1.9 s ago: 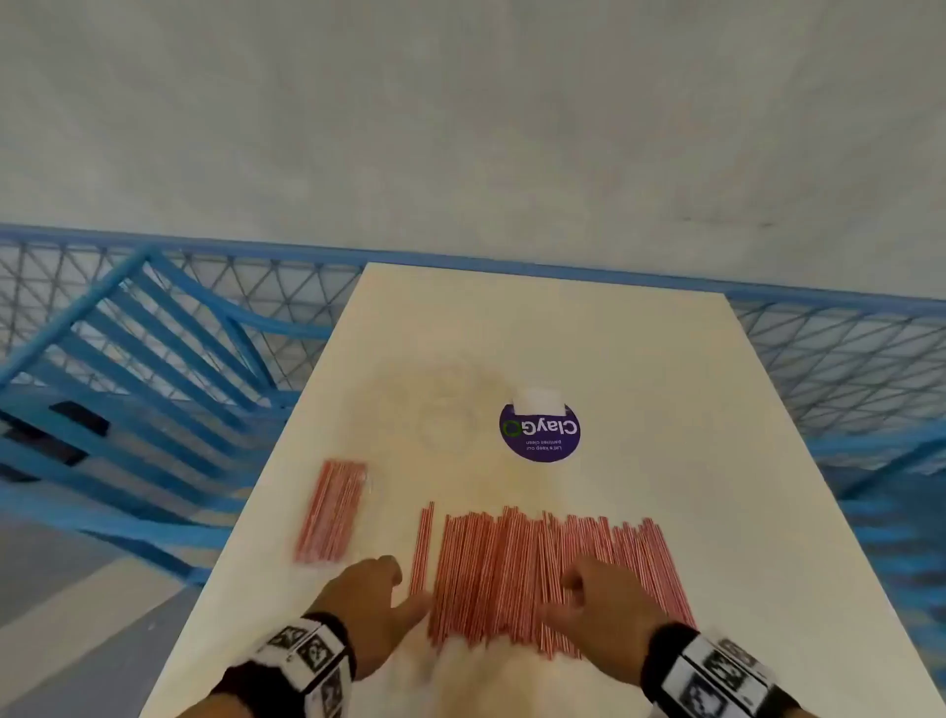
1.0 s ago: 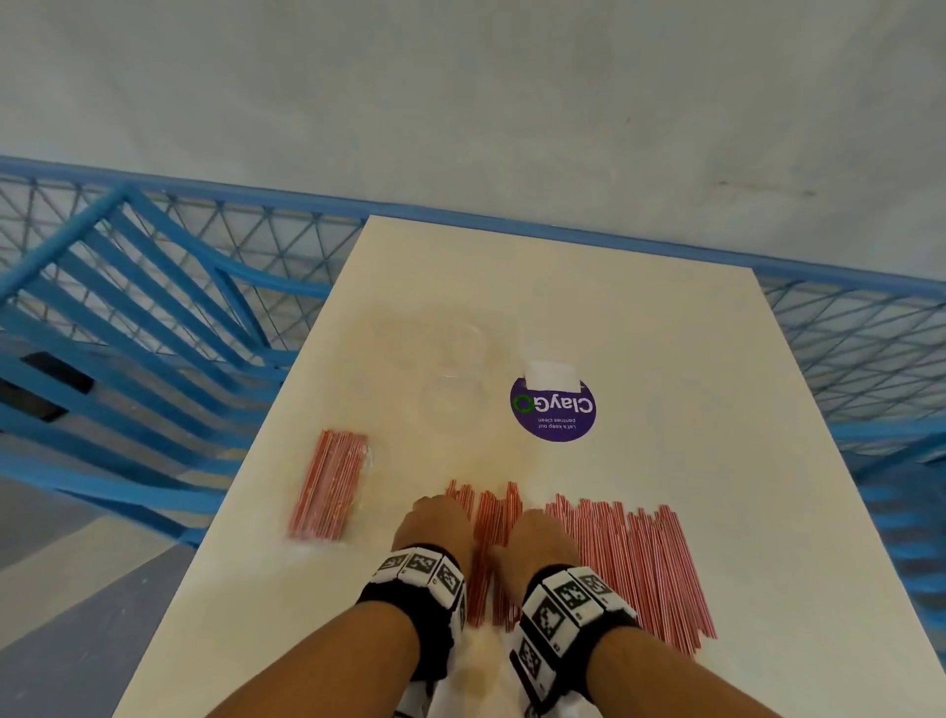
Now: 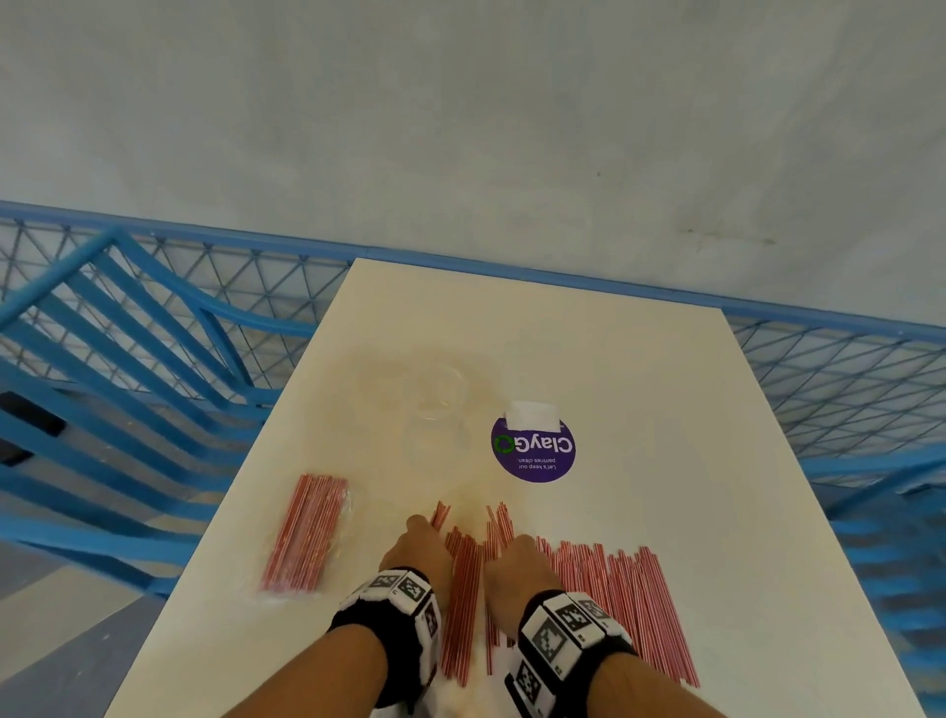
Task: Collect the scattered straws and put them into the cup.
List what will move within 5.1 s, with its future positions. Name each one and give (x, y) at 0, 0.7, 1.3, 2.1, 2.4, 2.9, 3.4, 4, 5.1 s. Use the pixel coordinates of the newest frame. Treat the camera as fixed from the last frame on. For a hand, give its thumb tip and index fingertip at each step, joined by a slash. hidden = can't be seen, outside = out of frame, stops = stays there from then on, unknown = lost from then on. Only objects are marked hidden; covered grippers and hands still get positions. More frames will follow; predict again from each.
bunch of red striped straws: (480, 551) (478, 510) (452, 499) (434, 479) (434, 442) (448, 455) (484, 479) (496, 489) (483, 471)
left hand: (429, 541)/(422, 536) (501, 482)/(470, 520) (462, 466)/(447, 486) (453, 411)/(444, 451) (476, 380)/(452, 420) (487, 408)/(478, 457) (512, 499)/(492, 525) (529, 511)/(526, 536) (529, 430)/(511, 472)
right hand: (505, 561)/(502, 563) (476, 552)/(488, 561) (455, 580)/(478, 593) (431, 582)/(458, 596) (492, 520)/(450, 560) (520, 473)/(448, 521) (516, 455)/(510, 387) (485, 513)/(493, 420) (557, 490)/(530, 506)

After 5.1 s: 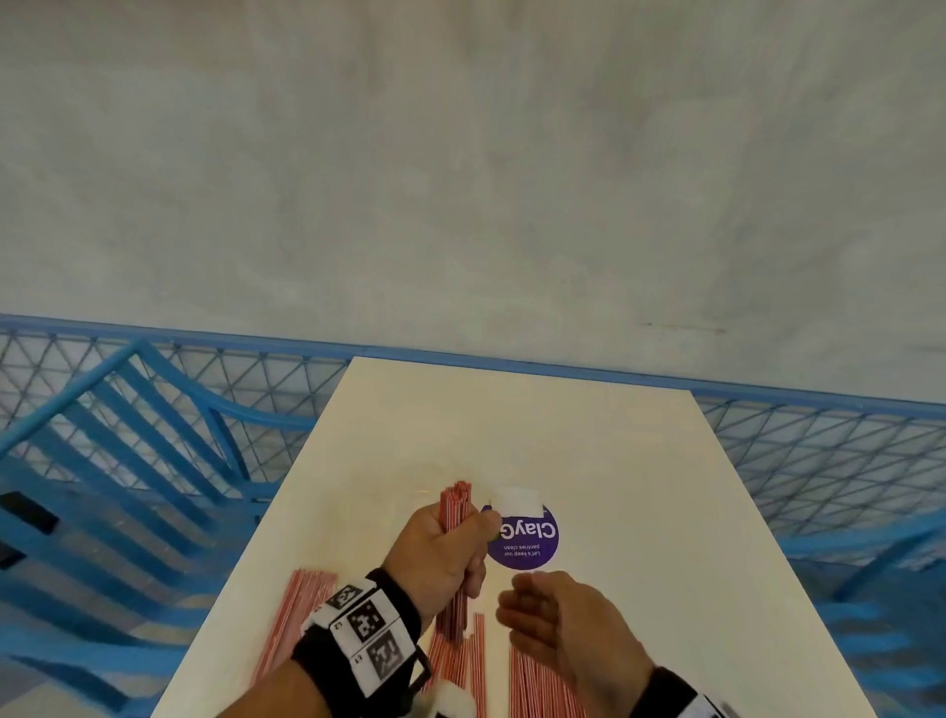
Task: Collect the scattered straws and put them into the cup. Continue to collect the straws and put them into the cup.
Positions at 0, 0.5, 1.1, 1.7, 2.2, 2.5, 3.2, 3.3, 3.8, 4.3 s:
bunch of red striped straws: (454, 557) (510, 585) (529, 577) (466, 503) (417, 451) (420, 457) (430, 491) (431, 490) stops
left hand: (497, 517)/(479, 557) (533, 611)/(522, 632) (556, 597)/(554, 602) (485, 511)/(473, 523) (429, 446)/(423, 462) (420, 453)/(414, 462) (410, 475)/(416, 473) (401, 475)/(409, 471) (402, 469)/(399, 472) (401, 598)/(368, 618)
right hand: (527, 574)/(504, 591) (513, 576)/(521, 579) (545, 530)/(554, 546) (452, 457)/(466, 467) (391, 404)/(402, 415) (392, 419)/(402, 431) (414, 448)/(422, 459) (413, 448)/(424, 459) (436, 434)/(440, 429) (485, 597)/(496, 593)

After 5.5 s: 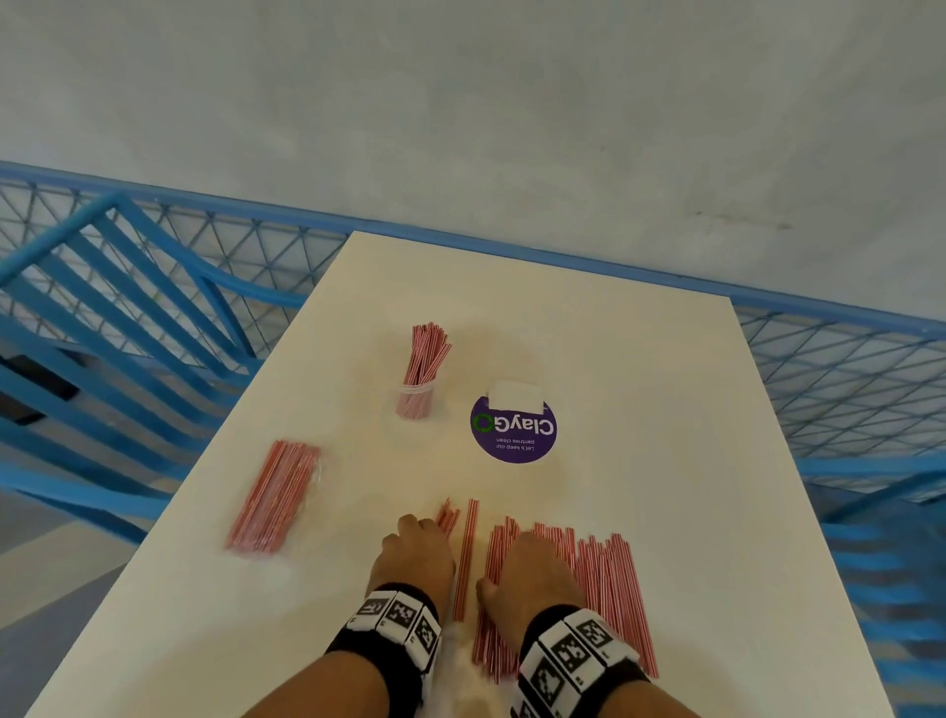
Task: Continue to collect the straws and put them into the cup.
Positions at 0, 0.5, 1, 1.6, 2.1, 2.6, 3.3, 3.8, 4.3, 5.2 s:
bunch of red striped straws: (470, 563) (468, 543) (465, 510) (466, 534) (466, 527) (465, 473) (481, 463) (481, 459) (461, 447) (423, 380)
left hand: (422, 547)/(418, 535) (441, 536)/(433, 531) (414, 499)/(417, 493) (437, 545)/(426, 548) (444, 546)/(428, 543) (466, 445)/(460, 478) (507, 463)/(485, 483) (505, 462)/(496, 490) (475, 429)/(468, 454) (460, 327)/(459, 373)
right hand: (481, 572)/(511, 551) (493, 541)/(492, 549) (507, 521)/(511, 520) (495, 563)/(485, 567) (488, 553)/(488, 573) (471, 495)/(471, 510) (456, 512)/(474, 530) (491, 506)/(509, 462) (465, 512)/(486, 528) (448, 479)/(428, 486)

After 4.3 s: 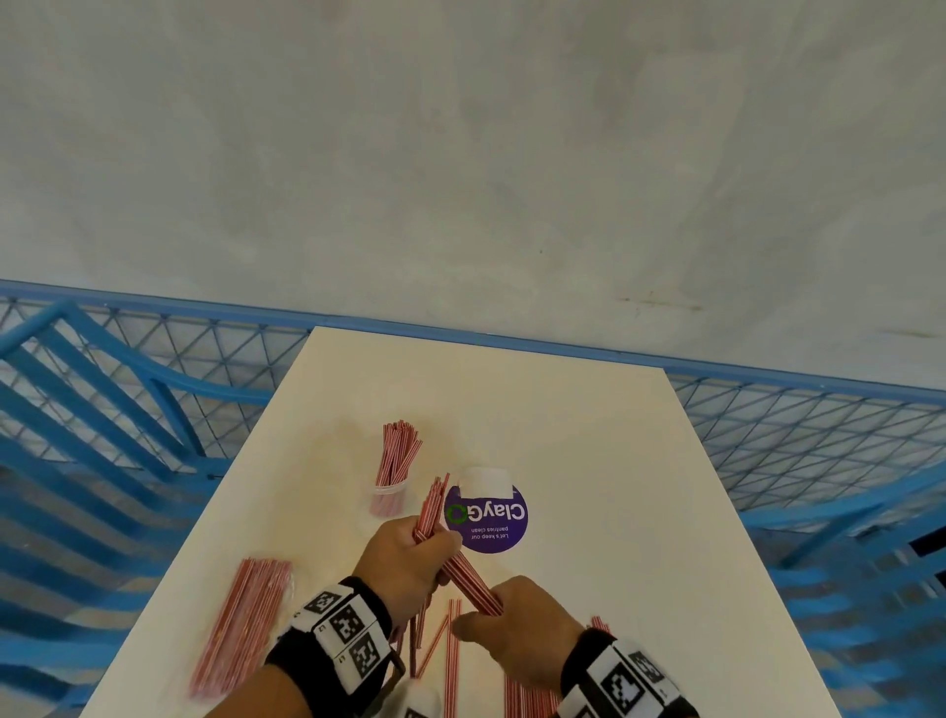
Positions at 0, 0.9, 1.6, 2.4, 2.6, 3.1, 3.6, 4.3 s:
bunch of red striped straws: (443, 554) (410, 496) (428, 474) (437, 488) (439, 491) (436, 479) (358, 437) (376, 434)
left hand: (455, 532)/(451, 560) (437, 438)/(440, 485) (470, 461)/(454, 506) (495, 528)/(494, 551) (472, 482)/(445, 510) (472, 425)/(456, 465) (380, 382)/(371, 419) (394, 412)/(379, 438)
right hand: (451, 620)/(474, 636) (434, 589)/(413, 598) (490, 495)/(429, 559) (442, 489)/(439, 440) (540, 441)/(513, 445) (510, 481)/(437, 537) (538, 538)/(516, 577) (489, 576)/(479, 615)

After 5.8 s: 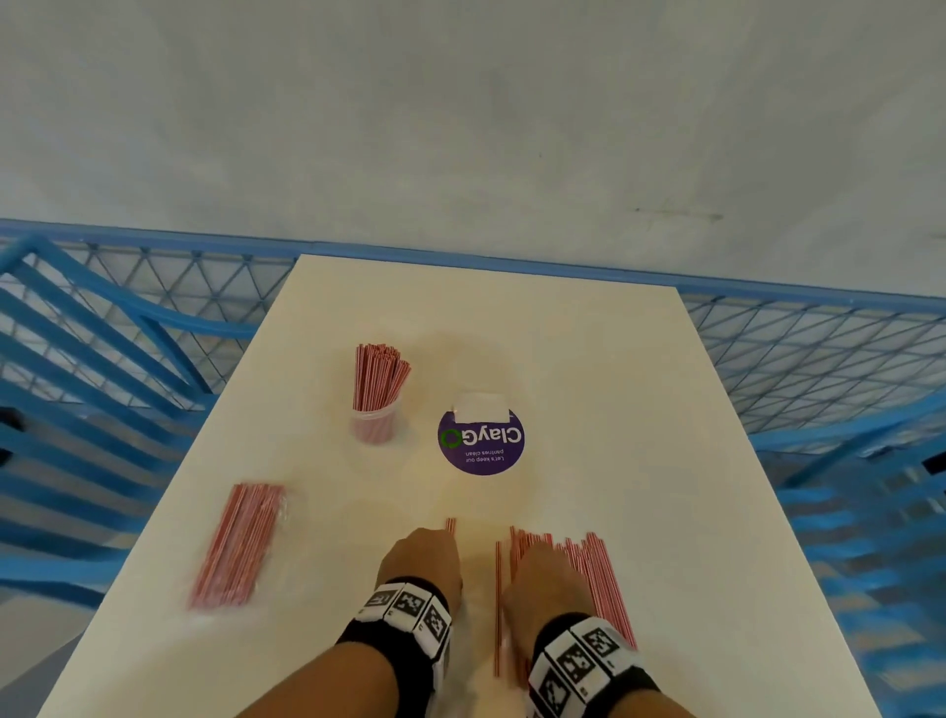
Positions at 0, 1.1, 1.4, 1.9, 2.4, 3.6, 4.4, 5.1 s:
bunch of red striped straws: (532, 570) (525, 559) (534, 571) (545, 578) (532, 565) (503, 500) (472, 471) (448, 447)
left hand: (439, 567)/(434, 559) (437, 555)/(440, 544) (467, 564)/(467, 549) (528, 569)/(503, 571) (520, 547)/(502, 579) (519, 483)/(492, 504) (477, 427)/(467, 451) (468, 402)/(471, 420)
right hand: (525, 567)/(523, 565) (524, 555)/(528, 551) (537, 543)/(544, 545) (547, 591)/(560, 593) (541, 583)/(557, 604) (504, 560)/(525, 556) (480, 551)/(509, 554) (442, 547)/(472, 548)

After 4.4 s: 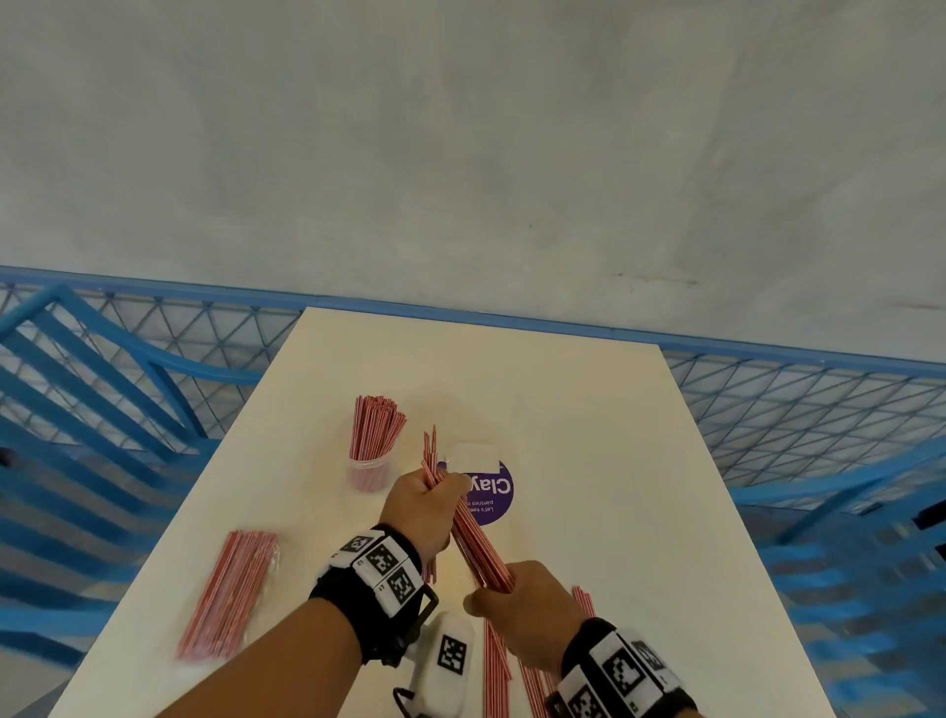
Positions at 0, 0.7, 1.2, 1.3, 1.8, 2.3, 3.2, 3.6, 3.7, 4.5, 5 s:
bunch of red striped straws: (461, 521) (438, 497) (418, 484) (429, 505) (463, 523) (466, 516) (437, 486) (449, 452) (447, 454) (476, 470) (455, 474)
left hand: (466, 478)/(457, 502) (459, 454)/(461, 472) (455, 426)/(431, 460) (474, 452)/(455, 487) (514, 533)/(489, 535) (506, 513)/(490, 532) (482, 451)/(473, 471) (477, 408)/(476, 436) (477, 416)/(475, 441) (499, 488)/(491, 509) (499, 452)/(484, 477)
right hand: (467, 601)/(495, 604) (430, 597)/(458, 597) (511, 517)/(497, 533) (532, 472)/(498, 500) (512, 440)/(503, 466) (508, 445)/(486, 491) (544, 417)/(517, 427) (510, 460)/(443, 514) (504, 463)/(437, 513) (473, 461)/(468, 409) (530, 422)/(505, 416)

